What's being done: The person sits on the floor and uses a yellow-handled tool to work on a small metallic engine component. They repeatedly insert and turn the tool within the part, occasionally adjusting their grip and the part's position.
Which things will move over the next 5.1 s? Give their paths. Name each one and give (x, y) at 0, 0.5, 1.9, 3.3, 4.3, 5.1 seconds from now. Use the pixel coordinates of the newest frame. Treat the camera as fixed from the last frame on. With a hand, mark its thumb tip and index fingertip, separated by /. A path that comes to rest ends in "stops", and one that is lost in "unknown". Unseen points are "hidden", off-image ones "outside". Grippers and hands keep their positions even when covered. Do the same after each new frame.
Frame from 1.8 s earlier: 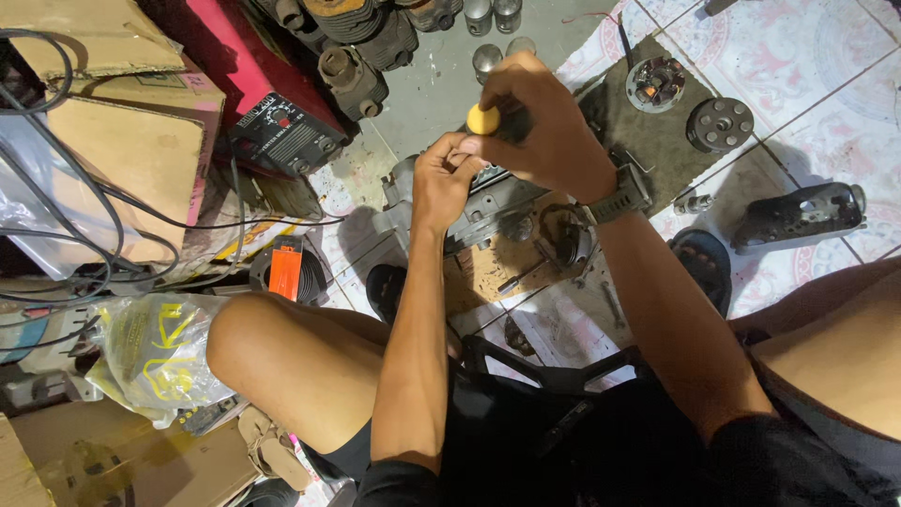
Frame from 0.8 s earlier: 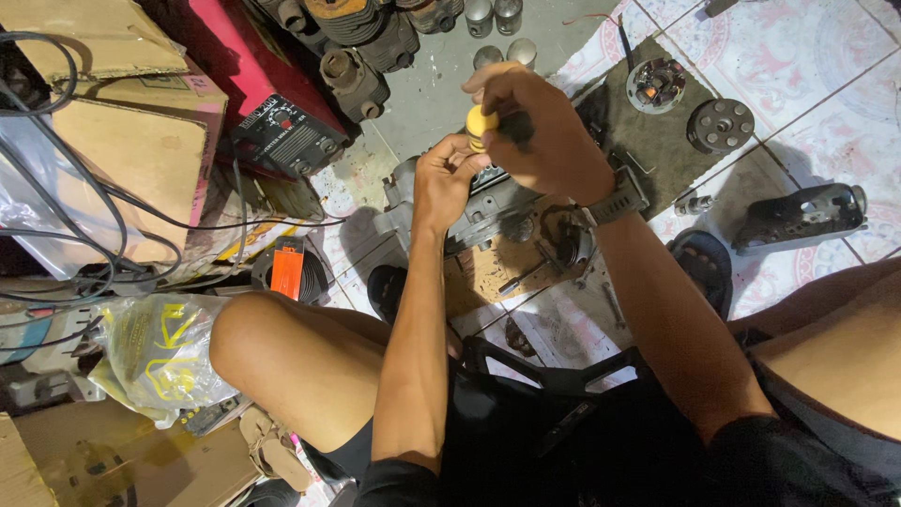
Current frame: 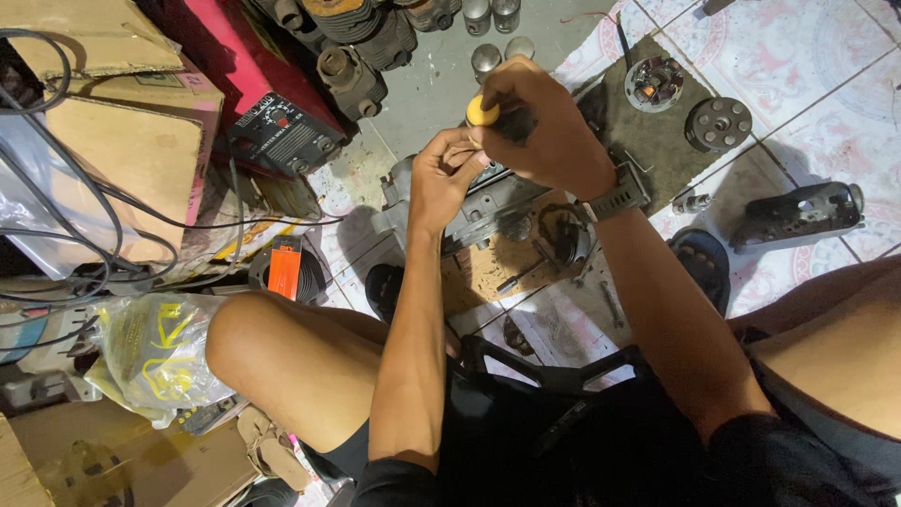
left hand: (488, 157)/(483, 136) (476, 155)/(480, 151) (476, 152)/(483, 156) (467, 156)/(478, 142) (466, 153)/(478, 146) (414, 154)/(424, 131)

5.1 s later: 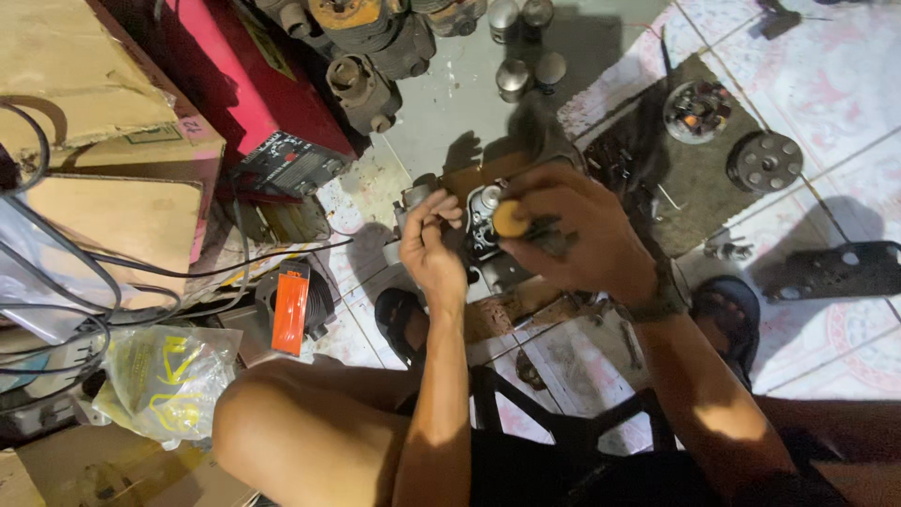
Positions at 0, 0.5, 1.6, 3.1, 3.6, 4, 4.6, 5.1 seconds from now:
yellow-handled screwdriver: (510, 221) (526, 198) (526, 200) (522, 189) (521, 193) (517, 195) (525, 202) (525, 196)
right hand: (505, 235)/(514, 214) (534, 223)/(535, 201) (536, 220)/(538, 201) (541, 202)/(521, 200) (539, 206)/(530, 195) (536, 206)/(526, 200) (525, 227)/(531, 206) (538, 216)/(534, 197)

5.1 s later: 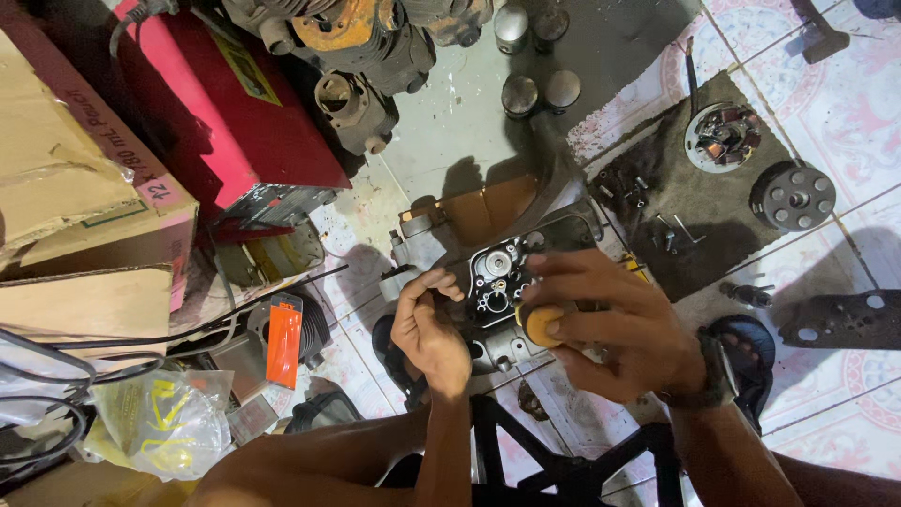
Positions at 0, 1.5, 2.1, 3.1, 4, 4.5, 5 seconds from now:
yellow-handled screwdriver: (542, 323) (536, 322) (530, 330) (584, 342) (606, 298) (521, 302) (433, 290)
left hand: (427, 306)/(441, 277) (428, 294)/(443, 275) (430, 292)/(447, 273) (561, 332)/(574, 327) (621, 335)/(614, 305) (560, 323)/(556, 316) (470, 309)/(464, 302)
right hand: (557, 344)/(553, 332) (544, 338)/(536, 338) (536, 352)/(532, 340) (624, 408)/(612, 371) (700, 241)/(699, 227) (656, 228)/(658, 223) (679, 223)/(673, 218)

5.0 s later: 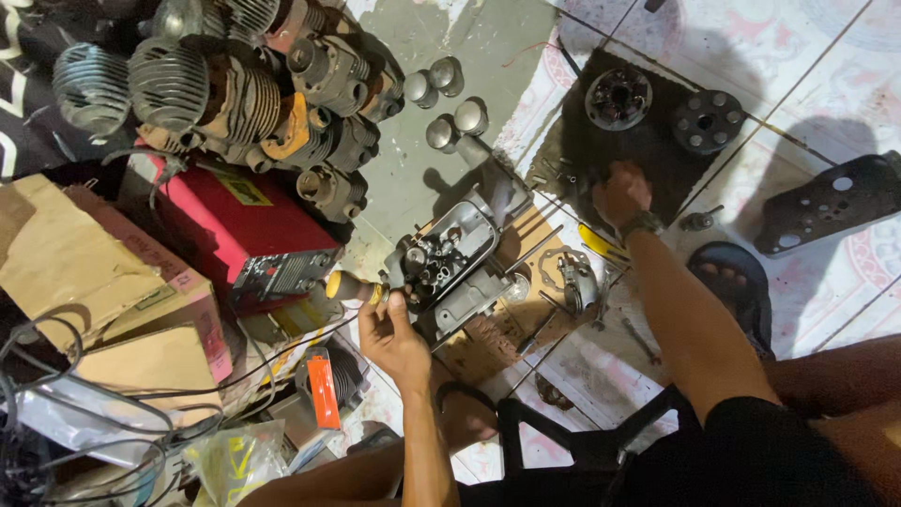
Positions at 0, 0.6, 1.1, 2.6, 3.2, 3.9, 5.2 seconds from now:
yellow-handled screwdriver: (358, 290) (334, 278) (337, 282) (353, 273) (386, 268) (397, 263) (401, 272)
small metal screw: hidden (469, 211) (420, 283) hidden hidden hidden hidden
left hand: (394, 299)/(387, 294) (373, 288)/(368, 287) (374, 290)/(369, 288) (385, 288)/(375, 282) (407, 290)/(391, 274) (403, 291)/(391, 269) (420, 285)/(414, 277)
right hand: (610, 183)/(608, 181) (472, 212)/(465, 197) (429, 282)/(416, 280) (425, 291)/(414, 289) (397, 292)/(376, 245) (407, 280)/(382, 246) (401, 300)/(382, 267)

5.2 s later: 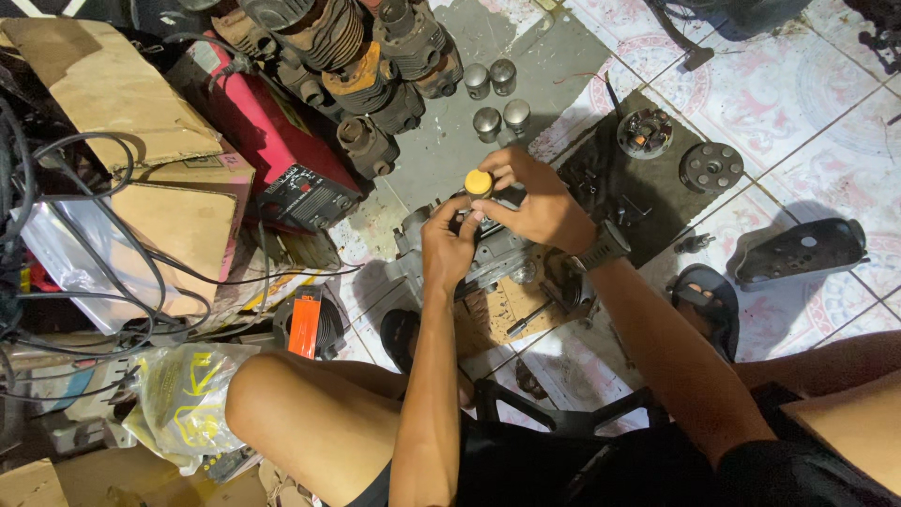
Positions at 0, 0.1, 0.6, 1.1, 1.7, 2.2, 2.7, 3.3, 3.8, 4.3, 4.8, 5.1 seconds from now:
left hand: (480, 214)/(477, 204) (488, 217)/(477, 199) (493, 215)/(477, 187) (485, 215)/(472, 184) (480, 209)/(478, 186) (486, 212)/(477, 186) (491, 211)/(479, 184) (489, 212)/(479, 190) stops
right hand: (482, 204)/(481, 164) (477, 206)/(486, 166) (480, 199)/(483, 166) (475, 198)/(487, 178) (477, 198)/(480, 181) (478, 196)/(480, 177) (481, 199)/(485, 183) stops

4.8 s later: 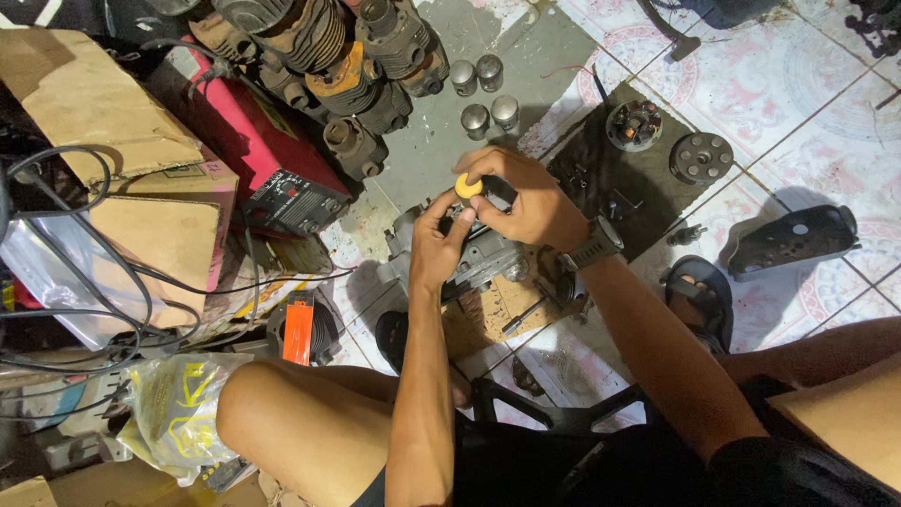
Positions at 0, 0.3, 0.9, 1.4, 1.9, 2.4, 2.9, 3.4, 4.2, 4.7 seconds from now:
yellow-handled screwdriver: (467, 189) (469, 192) (468, 194) (468, 193) (469, 192) (466, 195) (469, 191) (473, 189) (586, 264) (598, 225)
left hand: (476, 210)/(474, 185) (473, 210)/(472, 190) (469, 207)/(474, 191) (472, 211)/(472, 189) (476, 214)/(472, 187) (472, 211)/(473, 191) (469, 211)/(477, 188) (481, 213)/(482, 191) (614, 277)/(600, 273) (619, 237)/(599, 240)
right hand: (470, 196)/(466, 182) (466, 204)/(470, 186) (464, 206)/(458, 180) (462, 204)/(469, 179) (460, 205)/(472, 186) (463, 208)/(462, 183) (456, 206)/(472, 185) (563, 143)/(555, 115) (615, 207)/(612, 204) (610, 214)/(609, 208)

